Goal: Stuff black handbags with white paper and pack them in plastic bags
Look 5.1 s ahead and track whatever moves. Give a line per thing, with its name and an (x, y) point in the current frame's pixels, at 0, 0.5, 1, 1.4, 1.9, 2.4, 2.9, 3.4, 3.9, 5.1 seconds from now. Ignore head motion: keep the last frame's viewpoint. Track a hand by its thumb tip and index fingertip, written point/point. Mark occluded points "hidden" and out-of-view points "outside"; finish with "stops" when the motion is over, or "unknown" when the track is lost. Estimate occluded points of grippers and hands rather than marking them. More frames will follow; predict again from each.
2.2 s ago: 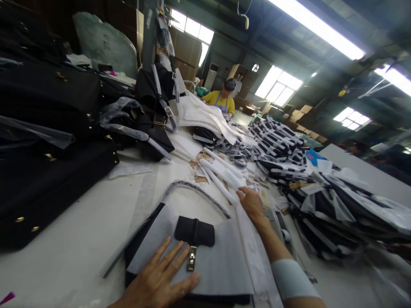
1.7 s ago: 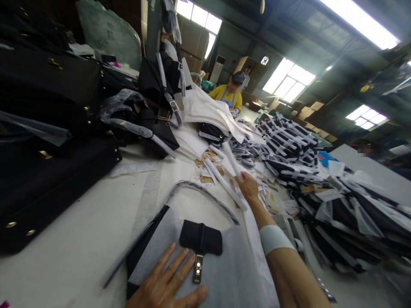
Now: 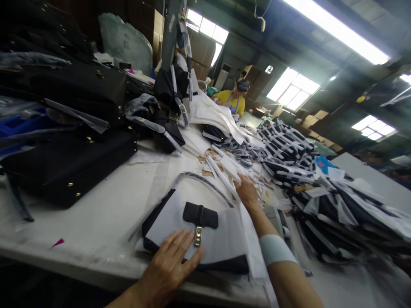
black handbag with gold clasp and white tissue: (196, 231) (196, 231) (196, 231) (196, 231) (196, 231) (196, 231) (196, 231) (196, 231) (196, 231) (196, 217)
white rectangular foam pad: hidden (242, 172) (275, 145) (197, 229) (203, 236) (202, 233) (199, 238) (200, 240) (197, 243) (200, 221)
right hand: (236, 181)/(238, 174) (238, 179)/(238, 179) (275, 150)/(267, 151) (217, 220)/(214, 218) (211, 234)/(208, 233) (210, 233)/(209, 232) (199, 251)/(197, 236) (200, 264)/(194, 241) (199, 277)/(202, 246) (217, 243)/(211, 231)

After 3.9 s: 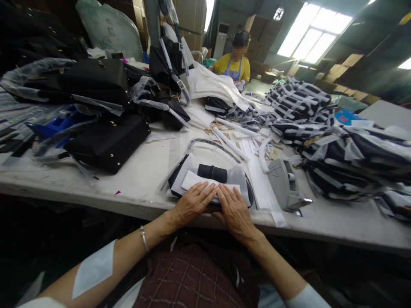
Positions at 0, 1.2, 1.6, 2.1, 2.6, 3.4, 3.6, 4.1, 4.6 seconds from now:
black handbag with gold clasp and white tissue: (210, 183) (208, 171) (207, 173) (205, 173) (207, 156) (206, 152) (207, 152) (204, 148) (202, 172)
white rectangular foam pad: (211, 187) (210, 171) (207, 174) (206, 171) hidden hidden hidden hidden (201, 165)
long translucent white paper strip: hidden hidden hidden hidden (262, 181) (245, 188) (221, 199) (200, 201) (215, 204)
left hand: (208, 199)/(217, 189) (211, 186)/(220, 177) (207, 183)/(216, 178) (198, 180)/(211, 173) (196, 165)/(197, 153) (194, 162)/(194, 149) (193, 162)/(193, 148) (191, 159)/(187, 147) (198, 176)/(206, 169)
right hand: (216, 208)/(215, 188) (226, 184)/(221, 177) (220, 185)/(217, 183) (237, 189)/(230, 178) (256, 188)/(253, 185) (241, 195)/(242, 199) (228, 201)/(226, 195) (193, 183)/(199, 166) (249, 171)/(247, 169)

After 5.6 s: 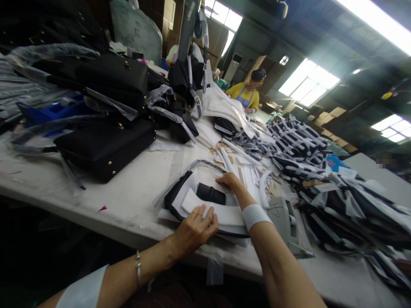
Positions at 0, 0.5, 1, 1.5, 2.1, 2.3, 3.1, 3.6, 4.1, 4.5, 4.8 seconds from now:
long translucent white paper strip: (225, 187) (230, 201) (224, 223) (223, 224) (232, 227) (226, 216) (225, 216) (225, 217) (226, 218) (224, 208) (223, 205)
left hand: (212, 225)/(216, 218) (211, 226)/(216, 217) (209, 228)/(222, 220) (207, 226)/(223, 220) (208, 227)/(221, 221) (208, 227)/(220, 221) (218, 235)/(221, 225) (216, 236)/(221, 227) (213, 236)/(218, 232) (213, 235)/(219, 228) (216, 239)/(220, 224)
right hand: (214, 180)/(222, 179) (230, 198)/(229, 197) (232, 240)/(225, 232) (225, 270)/(214, 263) (236, 243)/(230, 239) (222, 222)/(220, 223) (227, 236)/(219, 233) (224, 255)/(218, 236) (232, 254)/(221, 245) (227, 222)/(225, 226) (219, 213)/(222, 219)

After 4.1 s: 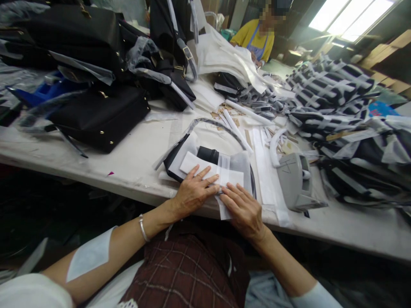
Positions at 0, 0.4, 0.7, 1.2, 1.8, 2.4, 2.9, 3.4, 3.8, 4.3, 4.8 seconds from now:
long translucent white paper strip: (223, 174) (222, 165) (222, 163) (223, 163) (221, 167) stops
small piece of clear tape: hidden hidden hidden hidden hidden (313, 189) (309, 212) (238, 185) (218, 173) hidden hidden
left hand: (213, 191)/(219, 188) (212, 190)/(219, 184) (215, 193)/(219, 180) (216, 195)/(223, 183) (216, 199)/(225, 184) (213, 192)/(225, 184) (213, 193)/(225, 184) (214, 198)/(225, 184) (215, 193)/(224, 183) (213, 191)/(224, 183) (196, 184)/(207, 164)
right hand: (230, 203)/(218, 197) (226, 178)/(225, 182) (219, 171)/(222, 177) (221, 170)/(224, 176) (249, 157)/(250, 161) (314, 187)/(313, 191) (316, 215)/(320, 221) (239, 188)/(244, 192) (222, 176)/(220, 172) (224, 153)/(222, 151) (208, 193)/(216, 166)

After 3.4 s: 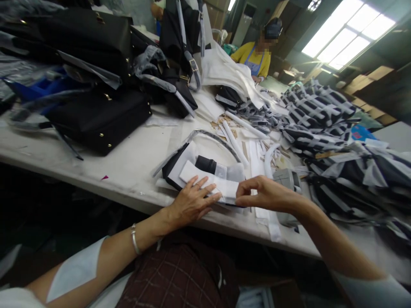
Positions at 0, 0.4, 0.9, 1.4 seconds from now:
small piece of clear tape: (236, 199) (215, 183) hidden hidden
left hand: (210, 209)/(221, 196) (211, 205)/(221, 195) (210, 202)/(220, 195) (194, 194)/(206, 175)
right hand: (237, 202)/(241, 206) (219, 187)/(217, 183) (222, 165)/(220, 162) (204, 204)/(214, 177)

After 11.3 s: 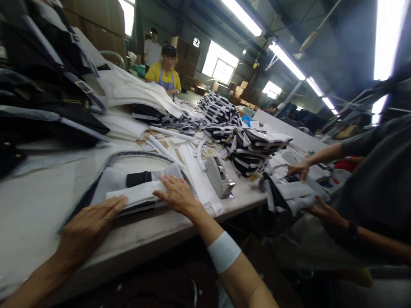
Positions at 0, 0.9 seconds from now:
right hand: (155, 191)/(159, 176) (158, 174)/(159, 170)

